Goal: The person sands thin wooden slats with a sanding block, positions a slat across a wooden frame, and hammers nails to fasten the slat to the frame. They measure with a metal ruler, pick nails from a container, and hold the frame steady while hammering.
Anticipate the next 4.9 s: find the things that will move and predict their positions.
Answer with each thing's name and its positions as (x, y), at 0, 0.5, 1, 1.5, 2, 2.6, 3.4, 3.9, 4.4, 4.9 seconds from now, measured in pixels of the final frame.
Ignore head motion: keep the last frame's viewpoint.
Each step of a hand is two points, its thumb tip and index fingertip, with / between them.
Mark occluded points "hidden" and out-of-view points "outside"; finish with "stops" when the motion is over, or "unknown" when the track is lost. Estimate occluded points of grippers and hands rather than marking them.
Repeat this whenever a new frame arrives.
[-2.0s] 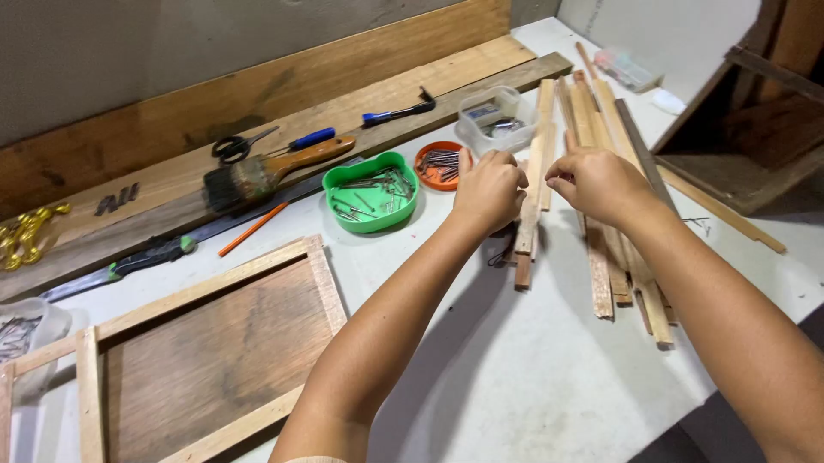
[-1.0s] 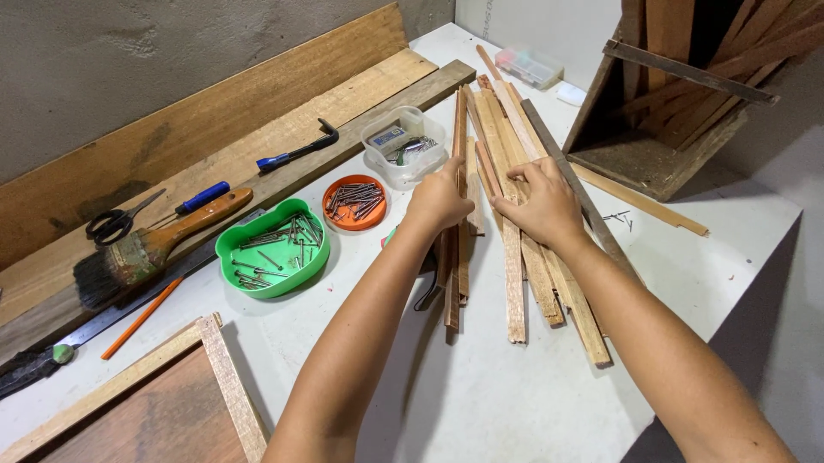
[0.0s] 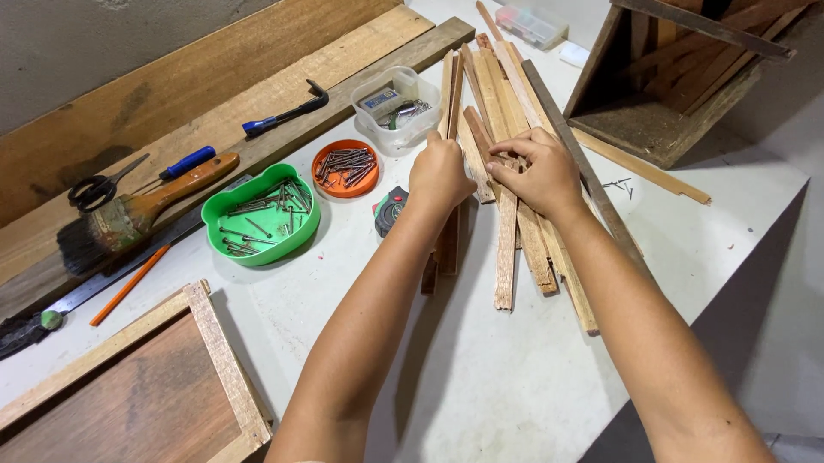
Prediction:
short pale wooden slat: hidden hidden (443, 123) (452, 134) (441, 124) (245, 325) outside outside (153, 430) (190, 423)
bunch of thin wooden slats: (445, 170) (448, 161) (437, 179) (424, 210) (424, 210) (424, 210) hidden hidden hidden hidden
pale speckled wooden slat: (506, 247) (498, 245) (480, 248) (476, 254) (476, 254) (476, 254) hidden hidden hidden hidden
left hand: (466, 184)/(451, 168) (477, 183)/(459, 163) (445, 163)/(436, 156) (458, 175)/(454, 175) (422, 171)/(436, 172) (170, 393)/(196, 396) outside outside outside outside
right hand: (490, 169)/(494, 152) (503, 155)/(495, 145) (500, 164)/(498, 148) (492, 155)/(488, 153) (478, 167)/(482, 142) (228, 375)/(178, 369) outside outside outside/(120, 460) (160, 405)/(166, 372)

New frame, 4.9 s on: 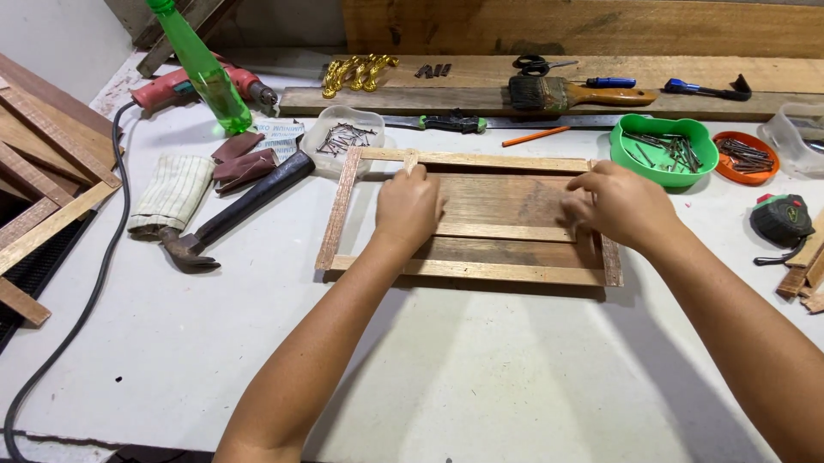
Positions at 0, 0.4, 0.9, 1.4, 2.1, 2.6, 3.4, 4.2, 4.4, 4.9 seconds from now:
rectangular wooden frame with crossbar: (470, 216) (466, 214) (453, 132) stops
maroon sandpaper block: (245, 170) (245, 170) (245, 170) (245, 170) (245, 170) (231, 152) (254, 123) (490, 229) (492, 226) (548, 222)
left hand: (444, 204)/(426, 194) (401, 201)/(404, 182) (402, 110)/(398, 95) (407, 111)/(401, 106) (301, 120)/(289, 113) (223, 173)/(218, 136) (251, 142)/(248, 110) (474, 240)/(490, 204) (480, 235)/(493, 206) (476, 233)/(487, 207)
right hand: (566, 204)/(574, 189) (590, 205)/(587, 183) (573, 121)/(574, 100) (557, 98)/(561, 82) (338, 110)/(333, 93) (226, 158)/(209, 136) (263, 128)/(245, 101) (508, 242)/(496, 215) (503, 245)/(496, 223) (557, 246)/(555, 221)

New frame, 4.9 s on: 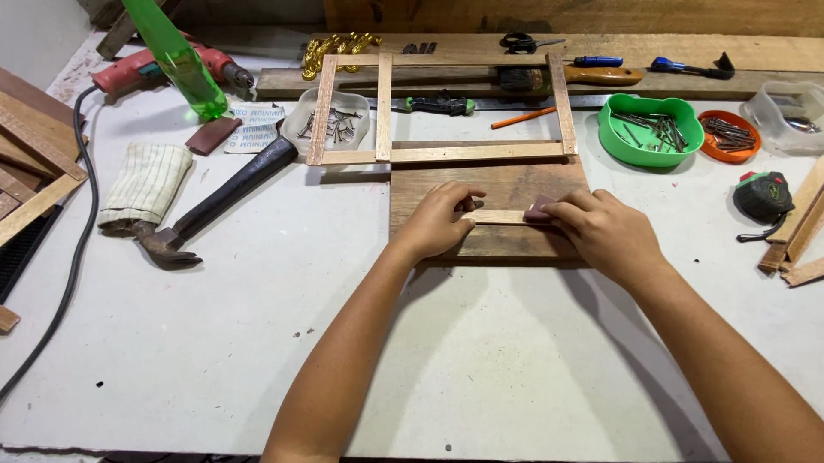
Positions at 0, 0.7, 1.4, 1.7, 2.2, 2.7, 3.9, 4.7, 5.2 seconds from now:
short pale wooden slat: (509, 217) (503, 220) (506, 220) (511, 215) (502, 218) (494, 217) (471, 213) (465, 250) (512, 224)
maroon sandpaper block: (542, 210) (501, 213) (497, 219) (562, 213) (506, 213) (543, 196) (490, 196) (510, 193) (535, 193)
left hand: (471, 222)/(483, 195) (469, 226)/(482, 182) (468, 227)/(479, 183) (464, 226)/(474, 182) (469, 227)/(481, 181) (451, 233)/(460, 185) (439, 216)/(436, 198) (489, 179)/(490, 159) (486, 233)/(495, 207)
right hand: (553, 233)/(550, 208) (515, 243)/(501, 217) (511, 244)/(491, 219) (578, 232)/(563, 208) (520, 235)/(507, 215) (559, 222)/(545, 202) (493, 211)/(491, 192) (512, 202)/(507, 188) (546, 204)/(544, 185)

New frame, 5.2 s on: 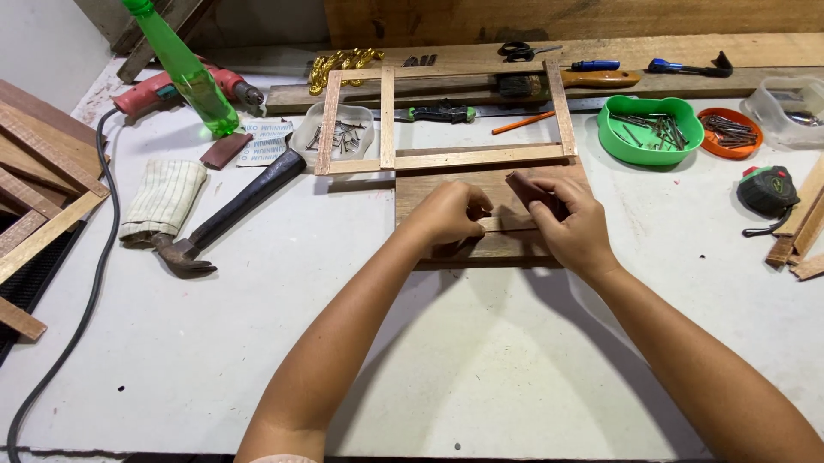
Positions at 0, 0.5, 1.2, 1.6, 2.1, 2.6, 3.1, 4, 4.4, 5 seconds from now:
short pale wooden slat: (509, 223) (500, 219) (502, 217) (509, 218) (483, 216) (483, 214) (499, 214) (489, 207) (505, 209) (505, 209)
maroon sandpaper block: (528, 190) (485, 211) (491, 214) (556, 206) (515, 211) (453, 205) (550, 215) (495, 203) (544, 195) (573, 190)
left hand: (480, 232)/(489, 206) (472, 232)/(485, 179) (470, 226)/(480, 184) (465, 228)/(477, 186) (461, 230)/(472, 165) (447, 187)/(453, 151) (465, 220)/(471, 210) (477, 213)/(473, 203) stops
right hand: (536, 200)/(534, 181) (507, 230)/(488, 213) (512, 233)/(495, 216) (582, 222)/(566, 208) (542, 233)/(522, 211) (474, 225)/(460, 210) (578, 235)/(555, 215) (521, 222)/(504, 204) (570, 210)/(553, 196) (602, 196)/(573, 188)

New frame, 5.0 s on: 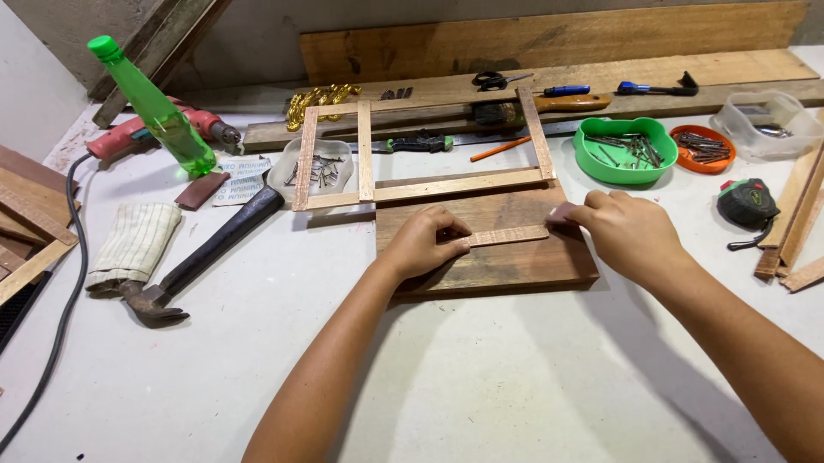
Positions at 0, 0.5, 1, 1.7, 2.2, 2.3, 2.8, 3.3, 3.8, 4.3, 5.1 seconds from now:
short pale wooden slat: (496, 237) (484, 239) (471, 237) (473, 244) (478, 241) (483, 241) (464, 242) (454, 243) (503, 237) (498, 241) (485, 261)
maroon sandpaper block: (563, 213) (517, 229) (539, 224) (434, 243) (455, 238) (429, 242) (496, 233) (466, 237) (496, 234) (492, 232) (503, 221)
left hand: (468, 248)/(465, 235) (467, 250)/(464, 238) (418, 250)/(420, 235) (414, 257)/(411, 241) (416, 257)/(416, 239) (415, 257)/(415, 239) (417, 257)/(417, 239) (412, 257)/(413, 240) (479, 247)/(470, 234) (479, 249)/(472, 238) (476, 265)/(488, 254)
right hand: (593, 219)/(563, 212) (546, 247)/(529, 231) (569, 236)/(558, 229) (460, 262)/(444, 242) (478, 272)/(458, 237) (450, 267)/(439, 242) (524, 260)/(508, 235) (493, 263)/(474, 242) (524, 249)/(508, 240) (512, 251)/(497, 235) (526, 237)/(505, 223)

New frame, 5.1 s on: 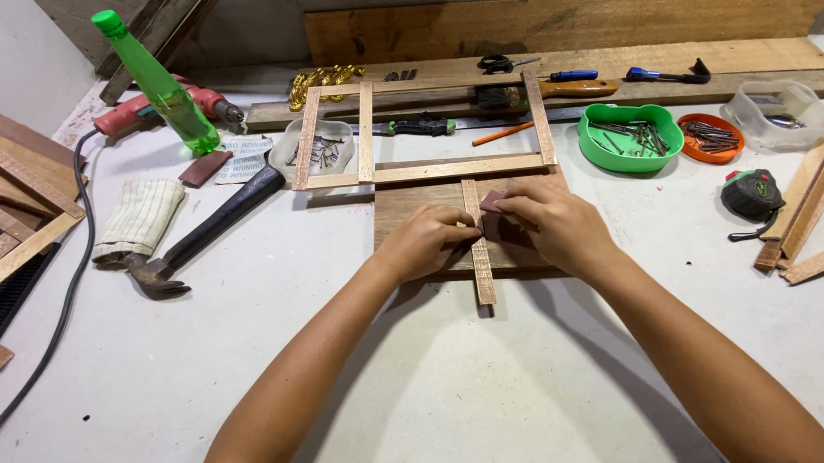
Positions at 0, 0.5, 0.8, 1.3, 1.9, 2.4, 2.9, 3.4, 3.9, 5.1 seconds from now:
short pale wooden slat: (478, 242) (479, 249) (477, 254) (479, 260) (481, 268) (480, 260) (481, 258) (488, 230) (482, 226) (429, 241)
maroon sandpaper block: (496, 202) (456, 190) (466, 182) (459, 191) (465, 200) (469, 211) (474, 182) (488, 180) (507, 214) (395, 188)
left hand: (469, 245)/(481, 235) (460, 255)/(479, 245) (459, 261)/(475, 252) (458, 267)/(477, 254) (460, 264)/(476, 260) (458, 263)/(477, 259) (459, 266)/(479, 260) (470, 242)/(463, 230) (473, 240)/(464, 228) (397, 200)/(391, 175)
right hand: (518, 219)/(498, 203) (478, 203)/(464, 190) (489, 196)/(475, 179) (486, 202)/(470, 190) (491, 213)/(477, 200) (496, 226)/(477, 208) (493, 195)/(475, 185) (508, 193)/(492, 178) (534, 236)/(515, 214) (406, 202)/(396, 179)

